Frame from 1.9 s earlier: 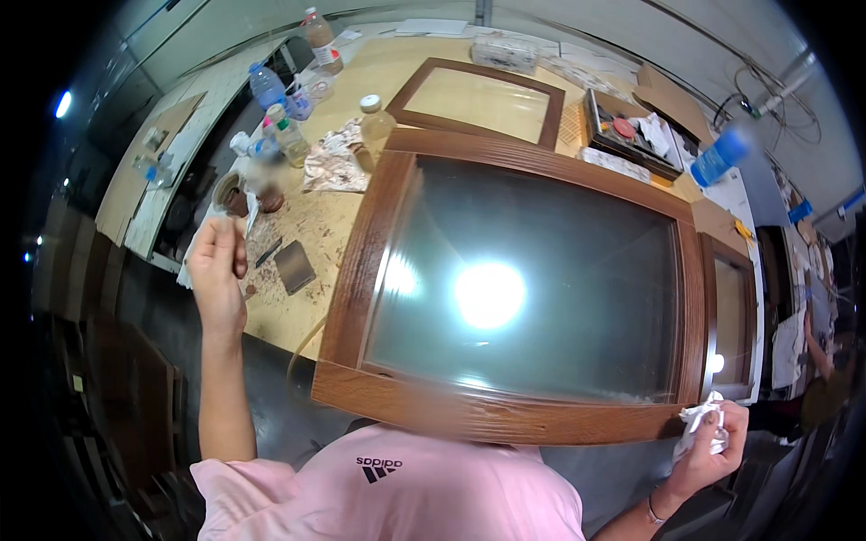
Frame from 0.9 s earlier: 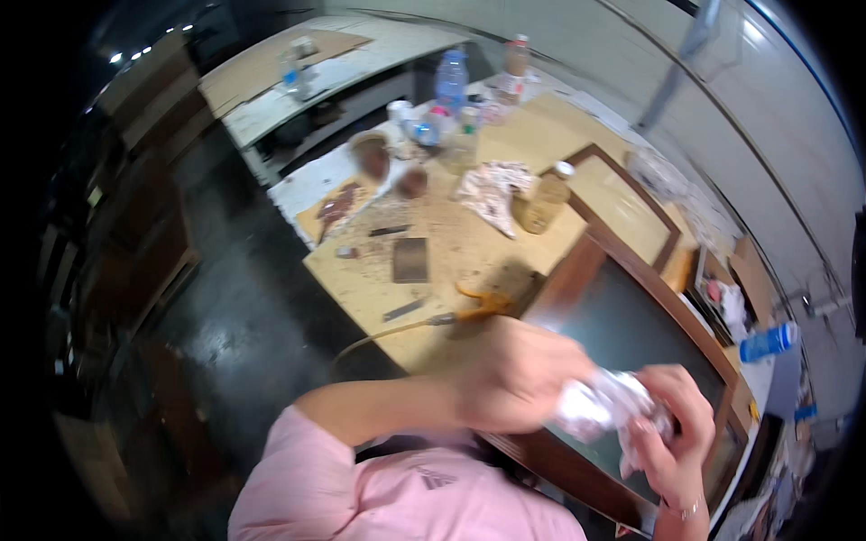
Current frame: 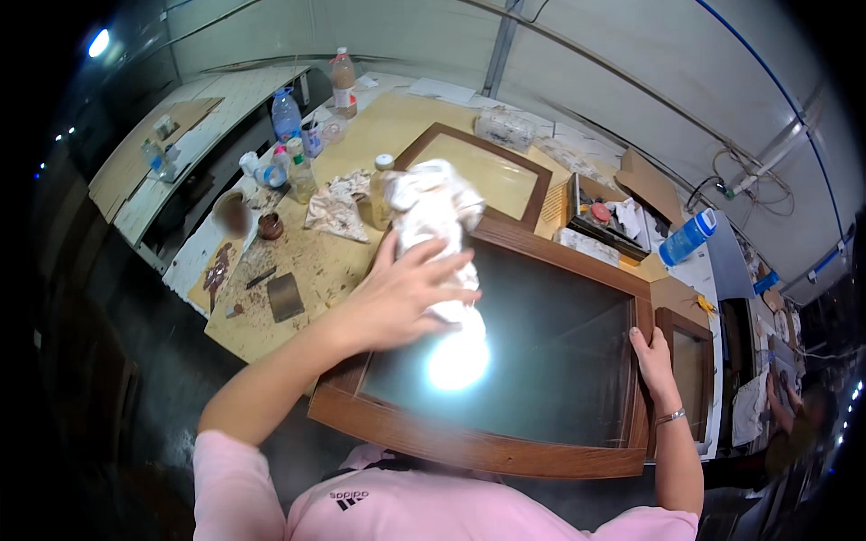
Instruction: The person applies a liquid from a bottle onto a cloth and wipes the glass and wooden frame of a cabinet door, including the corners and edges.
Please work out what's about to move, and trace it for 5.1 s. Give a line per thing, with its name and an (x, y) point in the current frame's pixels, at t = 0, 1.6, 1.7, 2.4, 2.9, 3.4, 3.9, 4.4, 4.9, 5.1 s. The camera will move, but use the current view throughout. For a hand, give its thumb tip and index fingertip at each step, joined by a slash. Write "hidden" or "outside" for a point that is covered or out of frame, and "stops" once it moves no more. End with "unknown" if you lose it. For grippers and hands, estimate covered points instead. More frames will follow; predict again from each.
stained white wiping cloth: (436, 223) (388, 222) (400, 205) (619, 334) (610, 348) (606, 351) (594, 350) (485, 365) (431, 440) (426, 522)
large wooden cabinet door with glass pane: (501, 345) (499, 336) (497, 334) (504, 352) (499, 357) (507, 354) (525, 355) (521, 348) (521, 356) (508, 353)
left hand: (437, 304)/(468, 278) (392, 220)/(404, 196) (414, 224)/(424, 199) (588, 371)/(612, 377) (594, 331)/(609, 346) (583, 335)/(608, 348) (562, 361)/(581, 364) (449, 351)/(482, 359) (389, 425)/(419, 431) (378, 503)/(411, 507)
right hand: (636, 331)/(655, 324) (626, 324)/(641, 338) (626, 325)/(640, 338) (641, 334)/(632, 342) (639, 338)/(631, 345) (638, 385)/(624, 379) (630, 455)/(632, 433) (570, 480)/(594, 448) (583, 499)/(594, 466) (596, 482)/(606, 456)

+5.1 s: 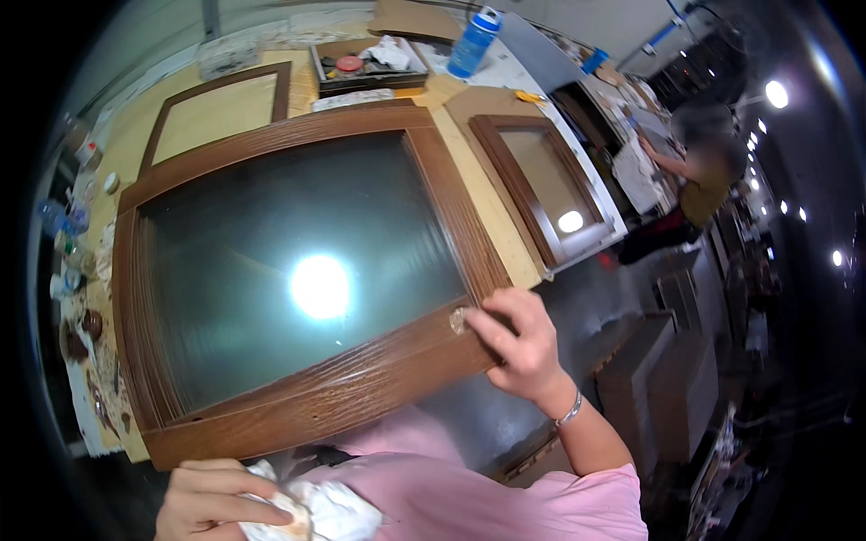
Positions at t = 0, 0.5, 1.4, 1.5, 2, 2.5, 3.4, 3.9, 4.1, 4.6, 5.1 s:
stained white wiping cloth: (318, 511) (389, 471) (465, 369) (467, 369) hidden hidden (314, 460) (271, 520) (269, 533) (239, 513) (194, 455)
large wooden cabinet door with glass pane: (300, 264) (300, 274) (306, 287) (308, 288) (310, 291) (308, 293) (262, 261) stops
left hand: (261, 521)/(287, 508) (384, 435)/(379, 421) (449, 409)/(463, 410) (453, 409)/(460, 413) unknown
right hand: (493, 344)/(477, 311) (486, 374)/(468, 371) (478, 404)/(473, 400) (478, 400)/(473, 398) (477, 403)/(470, 397) (477, 400)/(471, 390) (348, 442)/(338, 439) (352, 412)/(346, 407) (332, 452)/(309, 436) (273, 493)/(270, 512) (184, 445)/(178, 444)

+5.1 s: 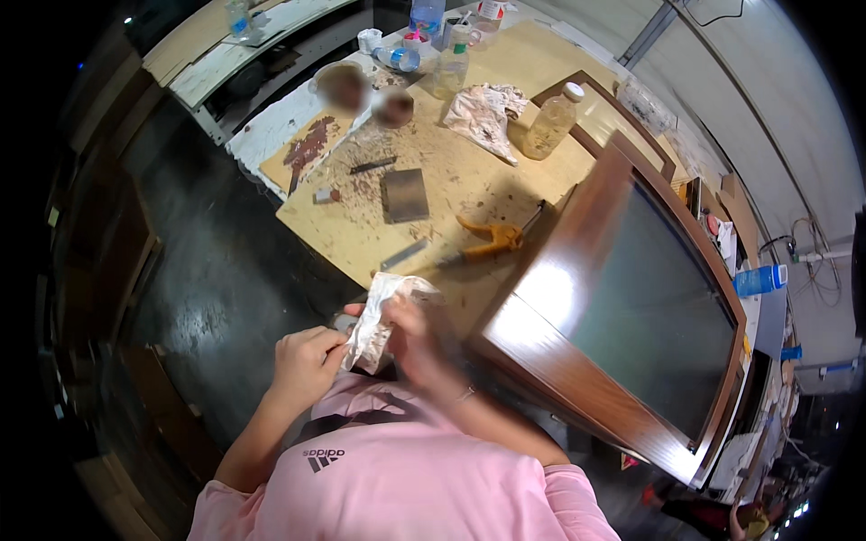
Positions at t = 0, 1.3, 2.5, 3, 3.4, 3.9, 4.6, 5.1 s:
stained white wiping cloth: (379, 318) (379, 245) (378, 203) (394, 192) (404, 202) (405, 199) (396, 197) (415, 368)
white-capped bottle of yellow liquid: (551, 123) (551, 123) (548, 123) (515, 109) (494, 152) (514, 162) (543, 131) (580, 113)
left hand: (346, 351)/(342, 340) (359, 248)/(369, 235) (338, 188)/(372, 193) (372, 170)/(395, 171) (390, 164)/(411, 161) (391, 170)/(413, 167) (343, 184)/(385, 190) (392, 333)/(414, 359)
right hand: (385, 303)/(368, 290) (429, 216)/(412, 209) (546, 126)/(578, 146) (503, 108)/(512, 100) (439, 169)/(443, 160) (454, 168)/(460, 165) (547, 110)/(562, 121) (741, 276)/(743, 289)

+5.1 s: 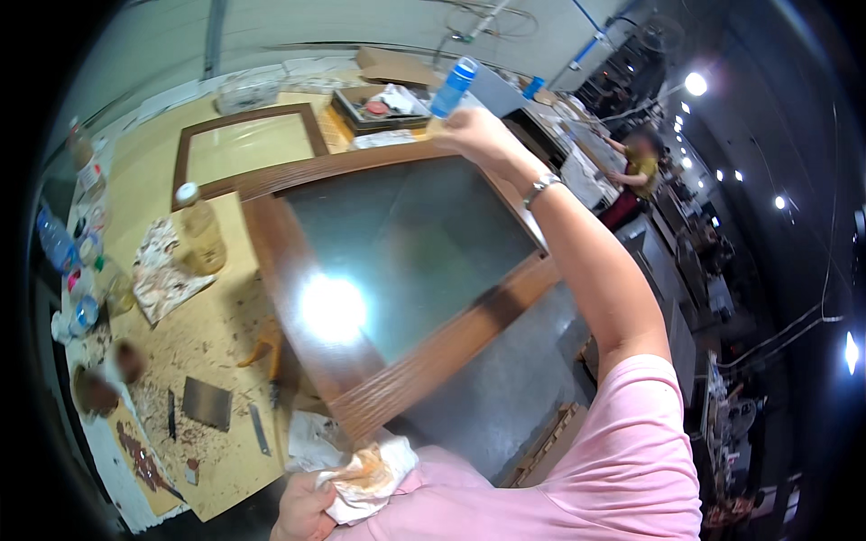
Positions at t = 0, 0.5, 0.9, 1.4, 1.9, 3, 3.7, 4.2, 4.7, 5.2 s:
stained white wiping cloth: (363, 473) (509, 363) (520, 343) (521, 322) (514, 315) (513, 323) (517, 321) (533, 388) (495, 287) (474, 279)
large wooden cabinet door with glass pane: (403, 257) (396, 247) (402, 247) (397, 270) (393, 278) (403, 281) stops
left hand: (328, 485)/(354, 468) (482, 360)/(489, 346) (499, 339)/(498, 323) (513, 332)/(515, 318) (512, 329)/(514, 321) (516, 329)/(516, 324) (527, 327)/(523, 312) (525, 426)/(508, 384) (524, 312)/(536, 290) (502, 320)/(515, 306)
right hand: (434, 139)/(446, 139) (512, 226)/(516, 203) (546, 291)/(537, 264) (553, 324)/(552, 311) (554, 329)/(552, 314) (559, 330)/(556, 314) stops

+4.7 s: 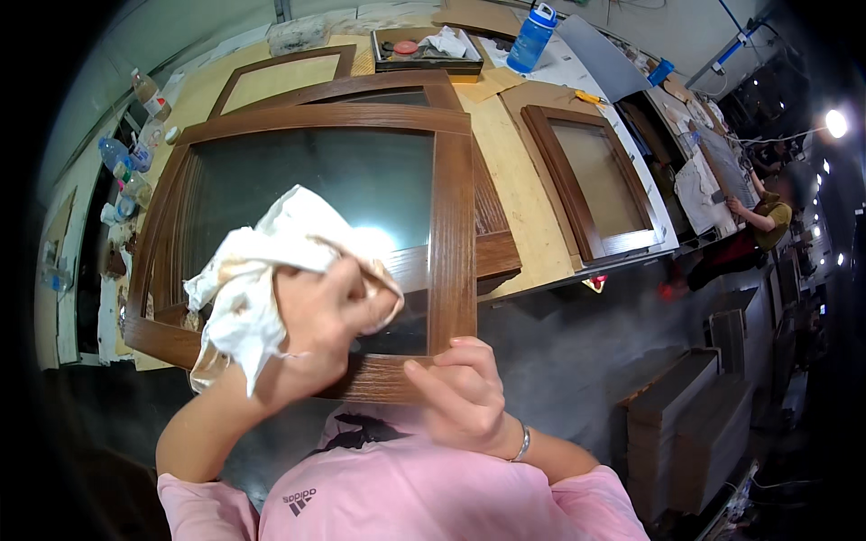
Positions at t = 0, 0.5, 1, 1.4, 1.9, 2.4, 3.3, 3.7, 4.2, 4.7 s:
stained white wiping cloth: (281, 270) (246, 250) (279, 278) (226, 201) (313, 165) (341, 126) (207, 182) (247, 168) (310, 168) (212, 152)
large wooden cabinet door with glass pane: (309, 237) (311, 237) (302, 229) (313, 216) (336, 196) (307, 193) (332, 212) (335, 201) (345, 193) (335, 197)
left hand: (347, 325)/(387, 302) (304, 320)/(342, 310) (362, 367)/(384, 339) (311, 207)/(327, 191) (362, 192)/(387, 179) (413, 146)/(423, 125) (225, 177)/(255, 160) (284, 237)/(317, 235) (338, 255)/(389, 251) (233, 181)/(264, 157)
right hand: (437, 391)/(408, 365) (431, 387)/(406, 363) (426, 390)/(406, 364) (445, 367)/(423, 338) (455, 334)/(435, 309) (476, 302)/(451, 280) (455, 145)/(491, 157) (448, 132)/(483, 144) (441, 129)/(473, 140) (437, 127)/(469, 138)

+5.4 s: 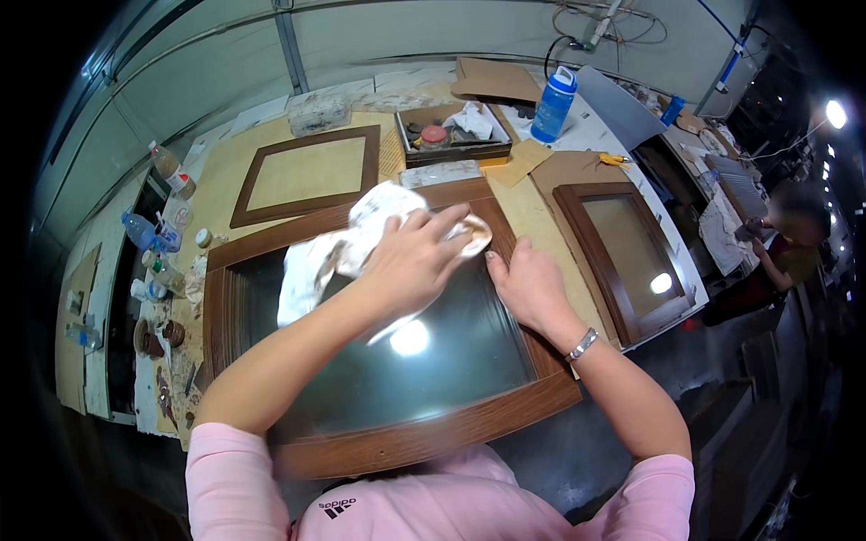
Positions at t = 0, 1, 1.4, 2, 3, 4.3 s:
stained white wiping cloth: (372, 250) (268, 254) (263, 268) (260, 279) (178, 389) (197, 277)
large wooden cabinet door with glass pane: (382, 331) (380, 323) (381, 322) (376, 322) (361, 323) (371, 321)
left hand: (452, 260)/(467, 241) (299, 268)/(311, 250) (291, 254)/(302, 238) (309, 289)/(336, 273) (173, 404)/(176, 375) (228, 244)/(231, 234)

